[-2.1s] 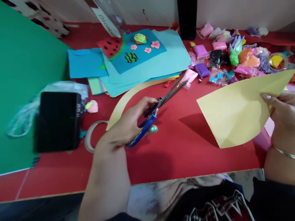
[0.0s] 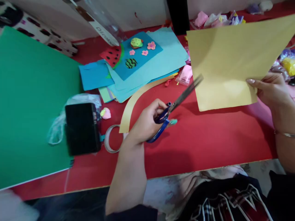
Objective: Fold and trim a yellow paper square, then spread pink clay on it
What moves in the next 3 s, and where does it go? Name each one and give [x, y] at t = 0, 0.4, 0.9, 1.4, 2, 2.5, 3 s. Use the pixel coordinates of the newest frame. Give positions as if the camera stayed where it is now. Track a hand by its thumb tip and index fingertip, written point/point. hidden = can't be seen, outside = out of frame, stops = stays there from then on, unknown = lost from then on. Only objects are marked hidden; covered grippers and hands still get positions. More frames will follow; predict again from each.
blue-handled scissors: [169, 112] [168, 121] [165, 127] [175, 130] stops
yellow paper square: [233, 66] [228, 65] [228, 70] [217, 79] [217, 81] stops
left hand: [178, 122]/[165, 114] [169, 128]/[163, 120] [166, 133]/[162, 124] [174, 134]/[169, 123] [173, 138]/[170, 128] [172, 135]/[170, 127] [172, 134]/[170, 126]
right hand: [245, 82]/[248, 77] [244, 79]/[248, 75] [248, 78]/[253, 72] [241, 84]/[246, 78] [243, 83]/[245, 79] [243, 83]/[246, 77] [243, 83]/[250, 78]

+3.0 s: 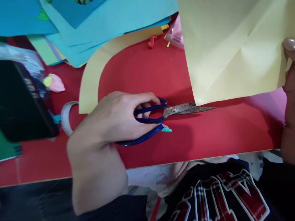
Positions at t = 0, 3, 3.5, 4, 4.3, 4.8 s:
yellow paper square: [237, 43] [235, 45] [233, 44] [231, 43] [230, 44] [227, 44]
right hand: [280, 46]/outside [281, 46]/[288, 42] unknown

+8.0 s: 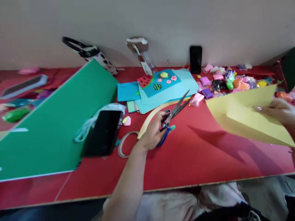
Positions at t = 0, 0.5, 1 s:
yellow paper square: [244, 114] [228, 134] [223, 134]
right hand: [254, 111]/[255, 113] [232, 118]/[231, 120] [233, 119]/[232, 122]

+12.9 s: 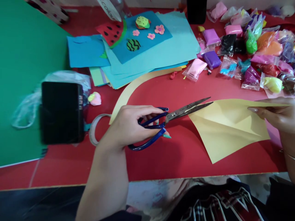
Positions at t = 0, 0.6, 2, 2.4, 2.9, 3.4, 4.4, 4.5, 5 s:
right hand: [251, 111]/[252, 104] [252, 110]/[252, 104] [252, 110]/[250, 104] [253, 111]/[254, 105] [252, 111]/[253, 104] [252, 111]/[254, 104] [249, 112]/[248, 107] [250, 112]/[250, 107] [243, 116]/[244, 109]

